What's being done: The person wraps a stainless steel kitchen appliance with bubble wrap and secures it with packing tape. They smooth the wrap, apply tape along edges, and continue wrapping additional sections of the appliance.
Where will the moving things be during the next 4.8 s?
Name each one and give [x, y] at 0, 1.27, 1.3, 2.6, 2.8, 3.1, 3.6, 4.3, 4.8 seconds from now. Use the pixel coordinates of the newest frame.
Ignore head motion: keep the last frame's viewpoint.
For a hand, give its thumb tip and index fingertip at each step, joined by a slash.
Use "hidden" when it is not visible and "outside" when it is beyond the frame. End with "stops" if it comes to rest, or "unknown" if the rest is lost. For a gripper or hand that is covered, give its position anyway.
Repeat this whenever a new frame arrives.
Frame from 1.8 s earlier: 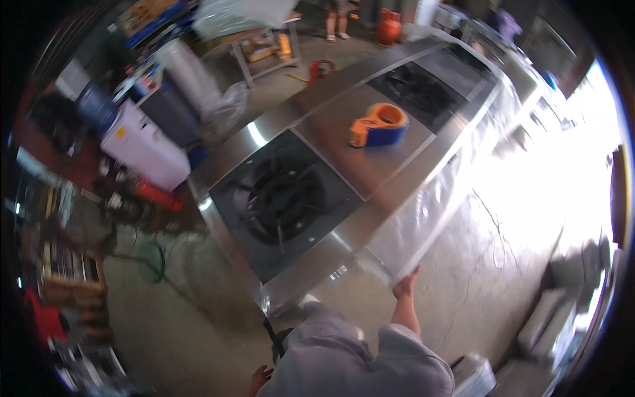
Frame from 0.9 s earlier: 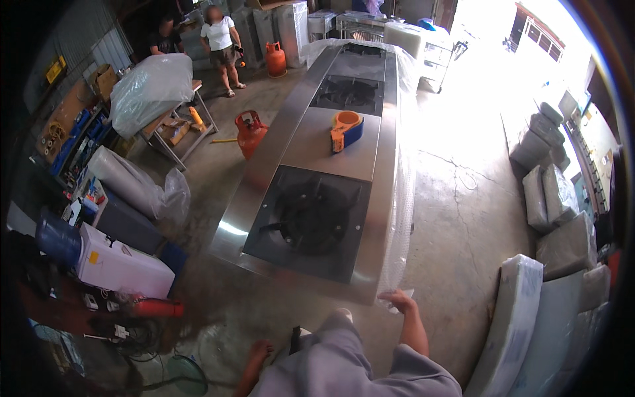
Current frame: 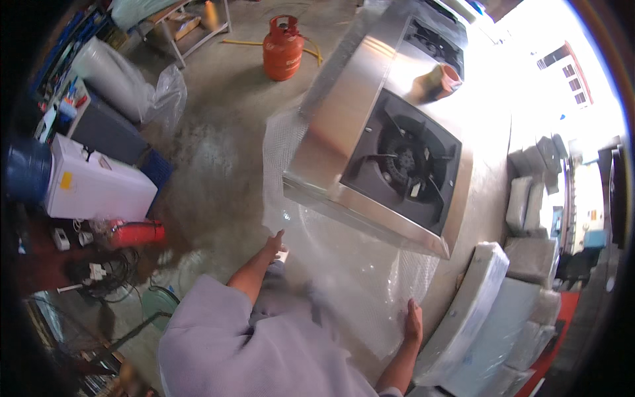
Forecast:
clear bubble wrap sheet: [347, 273] [321, 275] [322, 274] [388, 225] [373, 190] [372, 193] [377, 191] [402, 196] [402, 205]
left hand: [284, 230]/[276, 236] [204, 281]/[213, 277] [202, 280]/[212, 276] [197, 121]/[186, 115] [237, 92]/[226, 95] [260, 110]/[218, 107] [315, 134]/[296, 122] [407, 210]/[383, 176] [418, 214]/[389, 181]
right hand: [410, 298]/[402, 303] [413, 322]/[409, 324] [410, 323]/[406, 326] [487, 268]/[486, 259] [497, 250]/[508, 249] [450, 207]/[455, 212] [452, 208]/[458, 219] [446, 197]/[452, 191] [435, 248]/[432, 218]

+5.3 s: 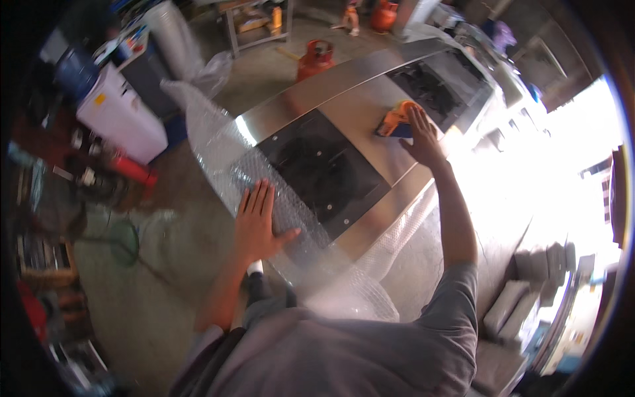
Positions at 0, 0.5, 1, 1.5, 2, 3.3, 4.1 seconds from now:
clear bubble wrap sheet: [288, 218] [307, 247] [298, 241] [299, 243] [286, 215] [262, 186] [253, 171]
orange and blue tape dispenser: [400, 121] [403, 172] [324, 271] [386, 219] [384, 216] [221, 147] [270, 124]
left hand: [297, 229]/[269, 184] [301, 222]/[271, 180] [306, 215]/[276, 176] [306, 217]/[280, 179] [364, 286]/[362, 248] [232, 128]/[250, 123] [242, 140]/[255, 128]
right hand: [403, 143]/[412, 111] [404, 202]/[401, 164] [316, 284]/[346, 254] [379, 234]/[398, 204] [388, 222]/[398, 204] [215, 156]/[246, 136] [260, 135]/[293, 114]

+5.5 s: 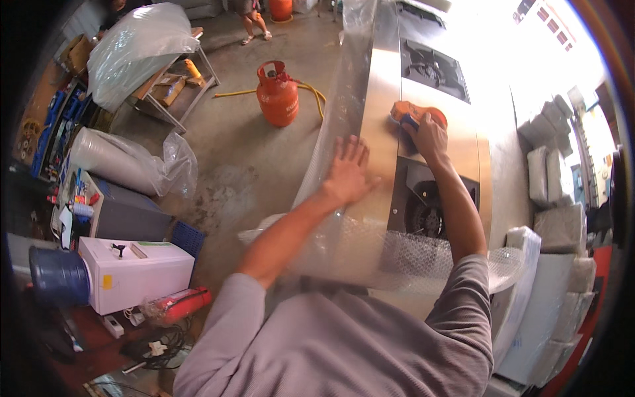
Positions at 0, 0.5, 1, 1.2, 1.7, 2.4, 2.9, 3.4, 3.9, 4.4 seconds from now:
clear bubble wrap sheet: [362, 248] [327, 245] [335, 235] [330, 228] [326, 226] [316, 239] [325, 232] [336, 222] [343, 225] [344, 225]
left hand: [378, 186]/[369, 150] [282, 213]/[280, 210] [297, 213]/[300, 210] [286, 218]/[287, 198] [271, 276]/[285, 247] [246, 256]/[253, 248] [263, 272]/[266, 256] [302, 210]/[307, 199] [331, 194]/[331, 181] [297, 223]/[302, 223]
right hand: [404, 125]/[424, 121] [388, 160]/[404, 147] [304, 261]/[321, 245] [309, 255]/[334, 242] [304, 249]/[320, 232] [317, 246]/[329, 230] [307, 273]/[308, 258] [290, 264]/[296, 249] [333, 245]/[342, 241] [334, 247]/[343, 246]

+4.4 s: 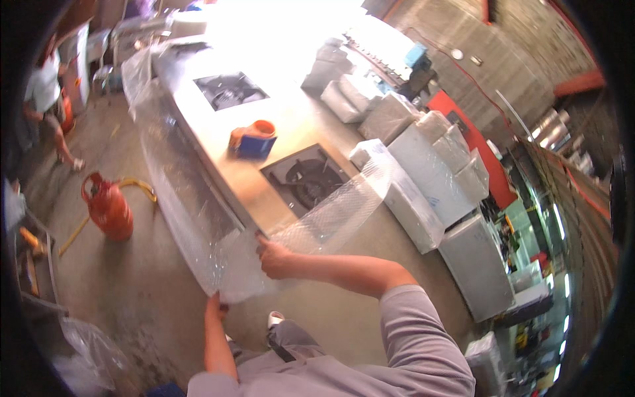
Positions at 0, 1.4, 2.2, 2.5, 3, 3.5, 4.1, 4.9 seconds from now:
clear bubble wrap sheet: [253, 258] [277, 258] [281, 246] [283, 241] [307, 233] [317, 230] [310, 227] [296, 249]
orange and blue tape dispenser: [253, 141] [253, 141] [253, 141] [253, 141] [253, 141] [253, 141] [253, 141] [207, 168]
left hand: [224, 292]/[224, 289] [249, 288]/[255, 304] [281, 280]/[285, 292] [280, 279]/[285, 292] [293, 280]/[294, 290] [296, 285]/[291, 296] [298, 276]/[279, 282] [304, 259]/[291, 262]
right hand: [273, 271]/[277, 265] [266, 269]/[264, 250] [304, 276]/[284, 268] [310, 282]/[286, 271] [306, 281]/[282, 276] [303, 282]/[286, 279] [307, 268]/[285, 265] [215, 172]/[198, 162]

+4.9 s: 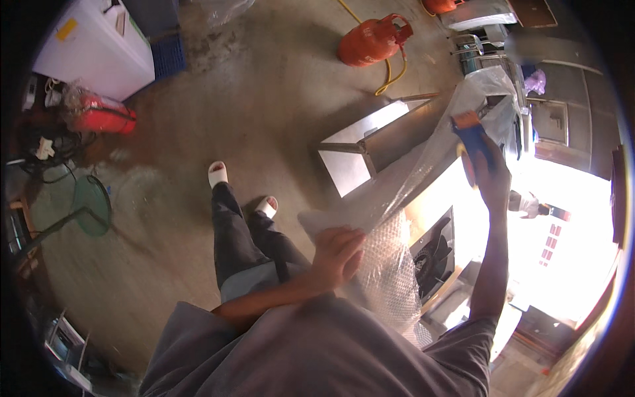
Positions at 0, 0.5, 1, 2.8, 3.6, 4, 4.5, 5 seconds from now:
clear bubble wrap sheet: [377, 243] [362, 225] [361, 228] [379, 264] [388, 267] [378, 261] [362, 249] [371, 269]
orange and blue tape dispenser: [474, 147] [345, 185] [353, 186] [413, 291] [427, 273] [417, 199] [335, 198] [373, 210]
left hand: [359, 252]/[362, 236] [375, 261]/[376, 242] [373, 261]/[375, 241] [347, 249]/[351, 234] [344, 259]/[352, 232] [349, 268]/[356, 242] [358, 271]/[369, 247] [355, 274]/[364, 248]
right hand: [473, 155]/[479, 138] [322, 185]/[328, 193] [330, 188]/[340, 188] [411, 315]/[415, 281] [422, 311]/[426, 295] [424, 198]/[409, 180] [310, 197]/[322, 202] [348, 199]/[364, 200]

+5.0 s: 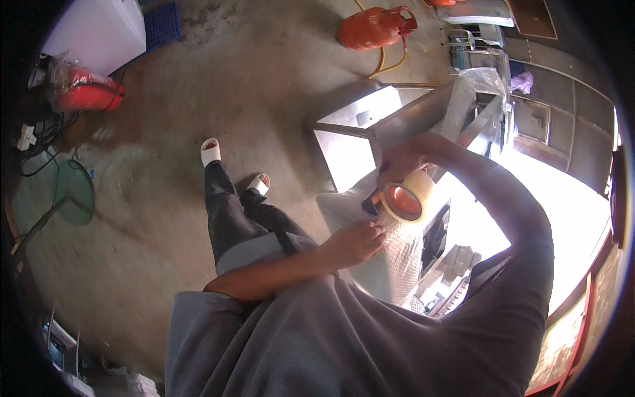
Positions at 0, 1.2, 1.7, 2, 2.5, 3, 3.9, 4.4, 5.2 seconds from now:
clear bubble wrap sheet: [392, 248] [398, 240] [397, 249] [401, 256] [403, 275] [400, 294] [391, 293] [399, 289] [378, 263]
orange and blue tape dispenser: [399, 198] [413, 278] [436, 275] [460, 249] [458, 215] [458, 224] stops
left hand: [377, 253]/[386, 230] [363, 263]/[396, 241] [367, 274]/[393, 239] [381, 283]/[394, 240] [393, 293]/[401, 272] [383, 317]/[395, 298] [378, 311]/[388, 293] [399, 289]/[407, 286] [403, 277]/[404, 273]
right hand: [381, 189]/[390, 190] [413, 300]/[413, 270] [435, 286]/[434, 268] [451, 264]/[468, 245] [445, 222]/[460, 213] [422, 291]/[420, 276] [380, 317]/[377, 310] [381, 303]/[399, 296] [357, 269]/[358, 258]

